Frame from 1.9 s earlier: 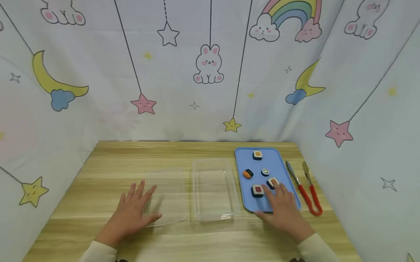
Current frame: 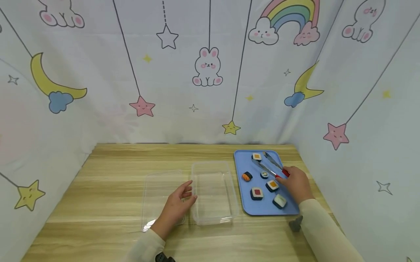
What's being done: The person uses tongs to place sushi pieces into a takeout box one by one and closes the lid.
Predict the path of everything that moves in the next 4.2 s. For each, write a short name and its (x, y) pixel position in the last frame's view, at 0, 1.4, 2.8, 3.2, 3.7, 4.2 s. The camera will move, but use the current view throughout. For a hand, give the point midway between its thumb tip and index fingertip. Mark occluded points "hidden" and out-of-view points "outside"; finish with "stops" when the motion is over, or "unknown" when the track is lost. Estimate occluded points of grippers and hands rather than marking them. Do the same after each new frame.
metal tongs with red handles: (275, 167) (264, 161) (215, 177) (244, 163) (262, 184) (262, 182)
square sushi roll with orange center: (257, 157) (246, 150) (199, 179) stops
right hand: (274, 173) (266, 167) (222, 177) (248, 167) (267, 185) (266, 184)

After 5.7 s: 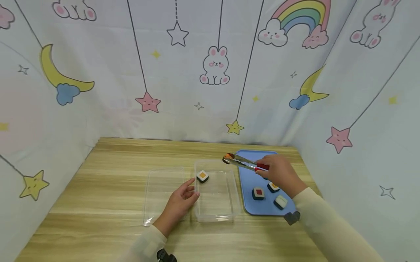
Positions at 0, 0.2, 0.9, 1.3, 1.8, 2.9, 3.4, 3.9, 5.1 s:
metal tongs with red handles: (251, 164) (236, 167) (229, 173) (231, 171) (268, 166) (286, 179) (285, 177) (261, 167) (220, 183)
sushi topped with orange roe: (228, 158) (216, 164) (213, 172) stops
small round sushi roll: (266, 175) (266, 175) (266, 175) (266, 175) (266, 175) (266, 175) (266, 171) (238, 162) (202, 187)
right hand: (251, 168) (239, 170) (231, 176) (232, 174) (269, 171) (287, 183) (285, 181) (264, 172) (224, 183)

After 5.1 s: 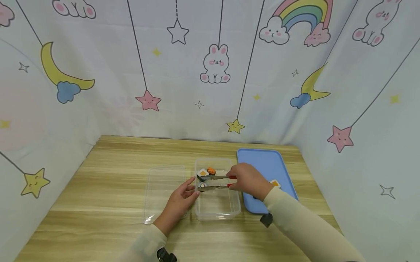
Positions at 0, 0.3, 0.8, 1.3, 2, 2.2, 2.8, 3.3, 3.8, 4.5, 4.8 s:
metal tongs with red handles: (220, 182) (243, 168) (294, 185) (296, 189) (294, 182) (287, 172) (240, 172) (231, 178) (233, 175) (276, 186) (280, 194)
square sushi roll with yellow-orange center: (274, 183) (274, 183) (274, 183) (274, 184) (272, 175) (264, 166) (219, 172) (213, 180) stops
right hand: (224, 182) (245, 171) (296, 189) (299, 194) (296, 188) (289, 179) (244, 174) (234, 178) (236, 176) (278, 187) (281, 195)

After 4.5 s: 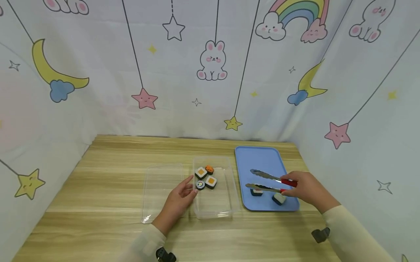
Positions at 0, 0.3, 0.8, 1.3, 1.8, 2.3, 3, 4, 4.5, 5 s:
metal tongs with red handles: (274, 183) (278, 191) (279, 190) (272, 171) (232, 181) (221, 188) (258, 175) (302, 202) (296, 187) (258, 175)
square sushi roll with red center: (257, 191) (257, 191) (257, 187) (248, 166) (210, 184) (204, 195) stops
square sushi roll with pale center: (279, 198) (279, 198) (279, 198) (279, 198) (279, 198) (279, 198) (279, 198) (279, 197) (272, 182) (234, 172)
right hand: (275, 185) (279, 193) (281, 192) (274, 175) (235, 181) (225, 187) (259, 177) (304, 205) (298, 191) (262, 177)

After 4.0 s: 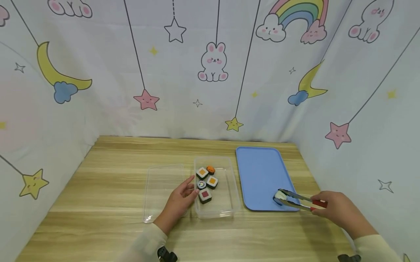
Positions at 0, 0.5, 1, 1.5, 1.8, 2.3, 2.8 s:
metal tongs with red handles: (303, 202) (297, 187) (259, 174) (236, 183) (233, 185) (237, 179) (290, 173)
square sushi roll with pale center: (280, 197) (273, 182) (235, 172) (217, 188) (217, 191) (217, 195) (217, 195)
right hand: (305, 205) (299, 191) (263, 177) (239, 182) (237, 184) (241, 180) (285, 175)

